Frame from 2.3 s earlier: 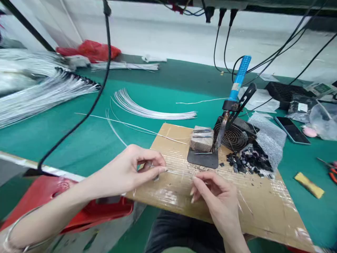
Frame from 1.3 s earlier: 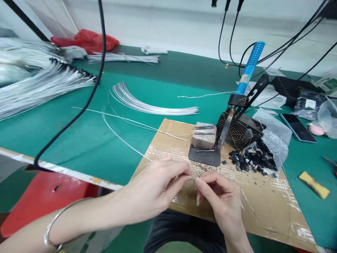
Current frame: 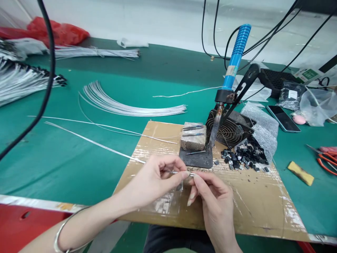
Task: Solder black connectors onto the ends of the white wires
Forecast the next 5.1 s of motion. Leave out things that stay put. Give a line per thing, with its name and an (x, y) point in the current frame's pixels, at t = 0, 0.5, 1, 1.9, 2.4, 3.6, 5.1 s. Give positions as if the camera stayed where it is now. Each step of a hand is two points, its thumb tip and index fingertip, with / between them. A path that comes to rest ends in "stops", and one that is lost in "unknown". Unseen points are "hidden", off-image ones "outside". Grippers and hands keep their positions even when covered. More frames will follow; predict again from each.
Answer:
pair of white wires: (117, 153) (117, 153) (111, 155) (107, 160) stops

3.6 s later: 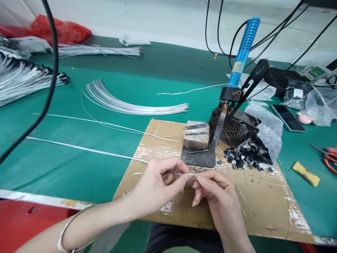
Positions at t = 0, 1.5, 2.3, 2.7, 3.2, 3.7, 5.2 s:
pair of white wires: (111, 155) (111, 155) (111, 158) (110, 158) (106, 157) (96, 133) (100, 142)
left hand: (194, 175)/(187, 182) (193, 172)/(188, 181) (190, 170)/(186, 177) (191, 170)/(187, 177) (188, 167)/(184, 173) (171, 131)/(169, 135) (156, 98)/(154, 103)
right hand: (199, 176)/(196, 182) (201, 175)/(196, 179) (198, 175)/(195, 176) (199, 173)/(194, 177) (220, 173)/(214, 173) (261, 185)/(251, 182) (251, 187)/(244, 184)

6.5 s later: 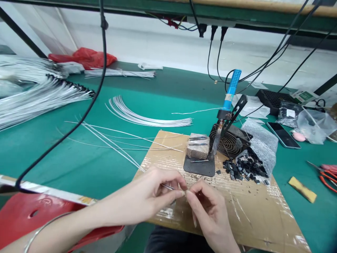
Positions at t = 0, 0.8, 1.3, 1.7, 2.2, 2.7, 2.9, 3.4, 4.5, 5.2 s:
pair of white wires: (129, 159) (135, 152) (134, 153) stops
left hand: (183, 190)/(182, 196) (195, 181)/(186, 188) (197, 177)/(189, 185) (196, 177)/(188, 185) (195, 176)/(189, 183) (194, 177)/(186, 185) (193, 177)/(186, 186) (194, 179)/(187, 187) (192, 175)/(187, 184) (191, 174)/(187, 182)
right hand: (188, 192)/(188, 206) (214, 177)/(208, 186) (200, 181)/(193, 185) (197, 183)/(193, 185) (202, 180)/(194, 179) (196, 180)/(192, 181) (197, 181)/(192, 183) (198, 181)/(193, 187) (198, 178)/(192, 181) (198, 176)/(192, 182)

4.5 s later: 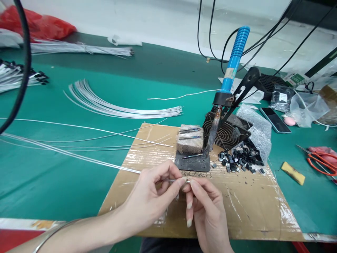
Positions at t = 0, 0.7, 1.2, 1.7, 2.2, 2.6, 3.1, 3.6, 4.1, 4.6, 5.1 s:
right hand: (193, 182)/(186, 186) (192, 180)/(186, 186) (193, 180)/(187, 188) (199, 176)/(187, 175) (191, 180)/(186, 180) (191, 181)/(186, 184) (191, 183)/(187, 187) (192, 183)/(187, 190) (192, 182)/(186, 184) (192, 181)/(187, 184) (192, 182)/(186, 186)

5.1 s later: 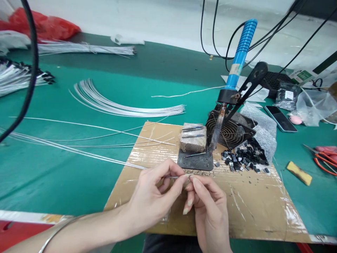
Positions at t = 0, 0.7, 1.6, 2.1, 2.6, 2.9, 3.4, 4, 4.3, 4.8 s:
pair of white wires: (99, 157) (93, 149) (63, 136) stops
pair of white wires: hidden hidden (130, 110) (124, 104) (106, 94) (90, 135) (123, 109) (117, 109) (93, 148) (100, 156)
left hand: (186, 175)/(182, 184) (179, 153)/(176, 159) (161, 110)/(157, 110) (150, 96)/(147, 99) (141, 94)/(135, 100) (137, 148)/(129, 156) (155, 100)/(153, 99) (149, 105)/(145, 111) (137, 170)/(131, 180) (144, 184)/(138, 196)
right hand: (195, 180)/(189, 185) (270, 178)/(255, 175) unknown

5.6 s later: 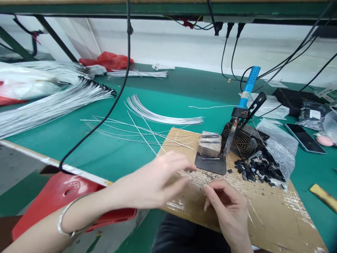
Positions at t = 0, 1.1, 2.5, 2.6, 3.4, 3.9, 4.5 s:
pair of white wires: (160, 151) (158, 143) (153, 144) stops
left hand: (189, 175)/(195, 175) (207, 175)/(200, 184) (206, 175)/(200, 186) (207, 175)/(200, 186) (206, 173)/(202, 181) (207, 171)/(203, 178) (204, 171)/(201, 181)
right hand: (205, 185)/(205, 197) (228, 181)/(223, 187) (212, 175)/(206, 182) (212, 175)/(206, 182) (212, 172)/(206, 176) stops

